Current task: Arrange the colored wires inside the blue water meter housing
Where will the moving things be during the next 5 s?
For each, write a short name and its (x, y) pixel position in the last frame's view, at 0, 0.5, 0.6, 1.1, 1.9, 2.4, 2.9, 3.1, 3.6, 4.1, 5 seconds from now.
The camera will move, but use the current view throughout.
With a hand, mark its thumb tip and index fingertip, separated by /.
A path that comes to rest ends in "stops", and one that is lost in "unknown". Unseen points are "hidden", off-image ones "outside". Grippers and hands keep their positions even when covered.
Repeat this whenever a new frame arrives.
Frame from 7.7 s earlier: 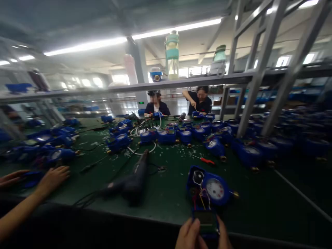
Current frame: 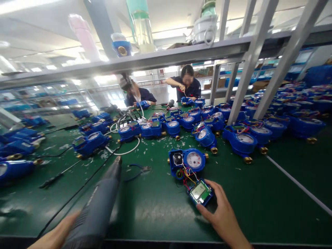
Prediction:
LCD circuit module in blue cover: (201, 193) (185, 191) stops
right hand: (201, 201)/(206, 182) (193, 177)/(189, 172) (192, 177)/(189, 174) (196, 173)/(191, 174) (188, 175)/(187, 176) (189, 175)/(188, 177) (189, 173)/(188, 176) (189, 173)/(189, 176) (193, 178)/(191, 178) (191, 179)/(191, 179) (186, 175)/(182, 171)

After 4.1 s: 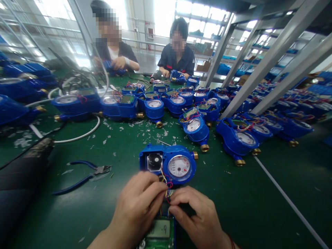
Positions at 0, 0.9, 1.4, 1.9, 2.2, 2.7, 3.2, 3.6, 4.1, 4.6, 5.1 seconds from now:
bundle of colored wires: (167, 191) (160, 190) (161, 189) stops
left hand: (160, 191)/(166, 190) (151, 195)/(157, 195) (154, 194)/(161, 191) (159, 190)/(170, 187) (156, 188)/(161, 191) (154, 188)/(158, 191) (154, 186)/(158, 191) (152, 186)/(156, 191) stops
right hand: (171, 207)/(171, 208) (164, 198)/(158, 190) (164, 197)/(164, 197) (168, 193)/(168, 200) (171, 191)/(170, 199) (172, 189)/(170, 199) stops

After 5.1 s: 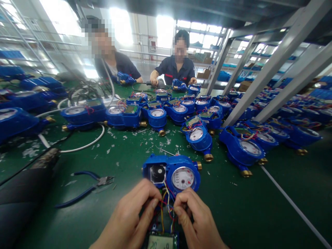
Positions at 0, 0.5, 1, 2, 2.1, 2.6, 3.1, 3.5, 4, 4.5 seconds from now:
left hand: (156, 202)/(159, 208) (161, 203)/(167, 204) (165, 205)/(169, 206) (164, 206)/(167, 210) (163, 205)/(167, 210) (163, 206)/(167, 208) (162, 204)/(166, 206) (163, 205)/(165, 205) (157, 212)/(168, 209) (160, 215)/(168, 211)
right hand: (178, 204)/(177, 214) (171, 212)/(169, 213) (175, 210)/(171, 213) (178, 209)/(172, 216) (178, 208)/(172, 217) (180, 210)/(172, 219) (178, 209)/(172, 219) (180, 207)/(172, 219) (183, 216)/(171, 213) (184, 213)/(173, 211)

